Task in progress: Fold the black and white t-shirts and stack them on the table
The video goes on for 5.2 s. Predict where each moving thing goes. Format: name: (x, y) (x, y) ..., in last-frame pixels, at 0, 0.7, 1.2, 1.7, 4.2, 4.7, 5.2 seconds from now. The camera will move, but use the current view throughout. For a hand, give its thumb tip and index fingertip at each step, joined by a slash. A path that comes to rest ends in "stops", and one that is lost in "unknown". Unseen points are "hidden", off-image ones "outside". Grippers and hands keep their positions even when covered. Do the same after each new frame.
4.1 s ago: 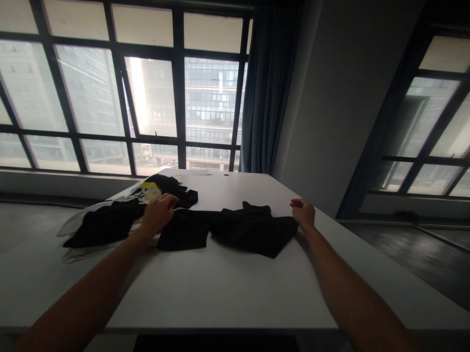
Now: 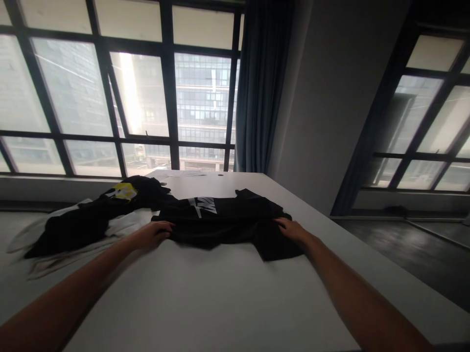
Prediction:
black Nike t-shirt: (226, 223) (221, 214) (219, 240) (222, 265) (221, 232) stops
left hand: (171, 233)/(172, 233) (167, 214)/(172, 212) (159, 213)/(162, 214) (172, 235)/(170, 239) (137, 233)/(140, 235) (145, 234)/(148, 225) (146, 230)/(146, 222)

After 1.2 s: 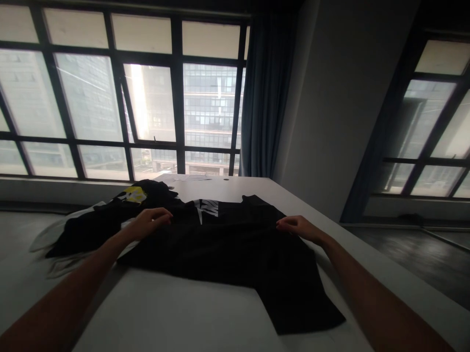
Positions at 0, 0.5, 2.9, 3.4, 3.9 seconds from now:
black Nike t-shirt: (229, 246) (232, 272) (231, 237) stops
left hand: (170, 218)/(172, 219) (183, 240)/(180, 244) (150, 237)/(151, 239) (157, 238)/(158, 229) (157, 234)/(157, 227)
right hand: (279, 223)/(275, 226) (276, 232)/(283, 235) (301, 239)/(305, 246) (298, 240)/(296, 233) (308, 250)/(299, 237)

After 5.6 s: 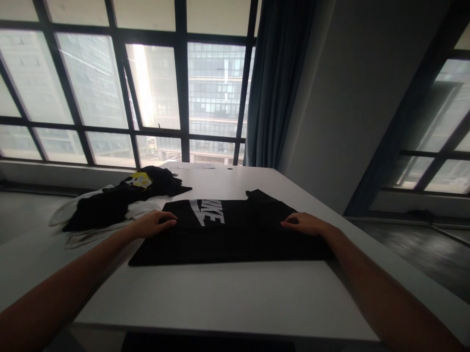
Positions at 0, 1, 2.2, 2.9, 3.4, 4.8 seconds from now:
black Nike t-shirt: (231, 233) (224, 252) (236, 226) (236, 227) (228, 220) (234, 214)
left hand: (176, 223)/(178, 221) (172, 210)/(177, 209) (168, 200)/(177, 198) (169, 218)/(178, 216) (184, 226)/(184, 213) (166, 214)/(164, 213)
right hand: (281, 223)/(283, 223) (265, 207)/(260, 201) (304, 219)/(295, 214) (296, 230)/(295, 227) (273, 224)/(274, 211) (306, 211)/(304, 211)

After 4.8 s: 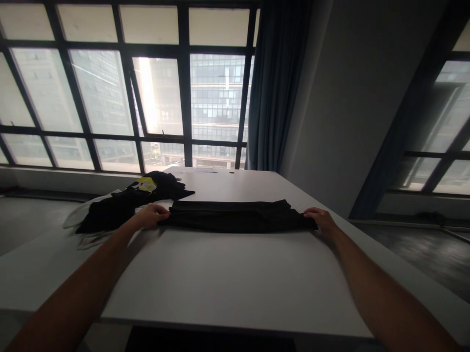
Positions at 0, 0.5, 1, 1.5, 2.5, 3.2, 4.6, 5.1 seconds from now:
black Nike t-shirt: (235, 217) (237, 222) (232, 221) (225, 220) (241, 217) (245, 237) (236, 221) (232, 220)
left hand: (170, 216)/(168, 216) (183, 218)/(180, 220) (188, 231)/(187, 215) (190, 226)/(189, 216) (207, 243)/(212, 240) (214, 242)/(223, 241) (213, 234)/(212, 234) (225, 237)/(224, 224)

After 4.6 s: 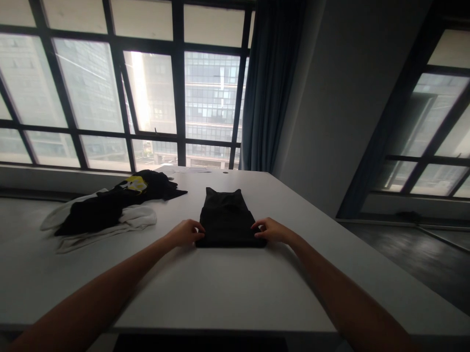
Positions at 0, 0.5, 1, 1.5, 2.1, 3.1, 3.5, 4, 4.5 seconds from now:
black Nike t-shirt: (228, 221) (225, 220) (220, 227) (220, 228) (219, 230) (221, 228) (220, 227) (218, 219) (218, 222)
left hand: (205, 235)/(204, 234) (217, 238)/(216, 224) (211, 234)/(207, 221) (216, 241)/(219, 228) (203, 231)/(206, 220) (192, 236)/(200, 237) (196, 215)/(194, 208) (194, 218)/(194, 204) (215, 237)/(218, 225)
right hand: (253, 236)/(251, 230) (232, 233)/(235, 222) (230, 235)/(230, 224) (229, 236)/(229, 224) (241, 227)/(238, 222) (251, 231)/(247, 233) (245, 212)/(242, 212) (242, 216)/(240, 206) (229, 233)/(224, 223)

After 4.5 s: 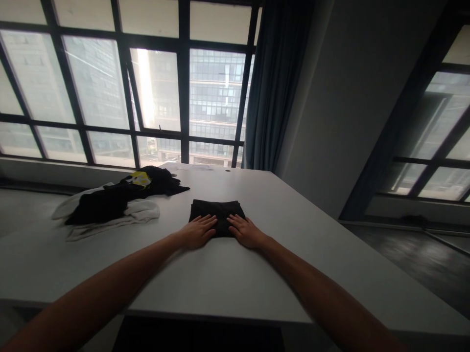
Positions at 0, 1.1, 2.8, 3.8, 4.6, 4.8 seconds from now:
black Nike t-shirt: (219, 217) (220, 233) hidden (328, 225) stops
black t-shirt with yellow and white print: (128, 190) (128, 190) (128, 190) (131, 188) (219, 212) (219, 212)
left hand: (215, 232)/(219, 221) (219, 235)/(218, 222) (201, 233)/(200, 217) (143, 188)/(144, 186) (190, 206)/(191, 207) (191, 205)/(191, 206)

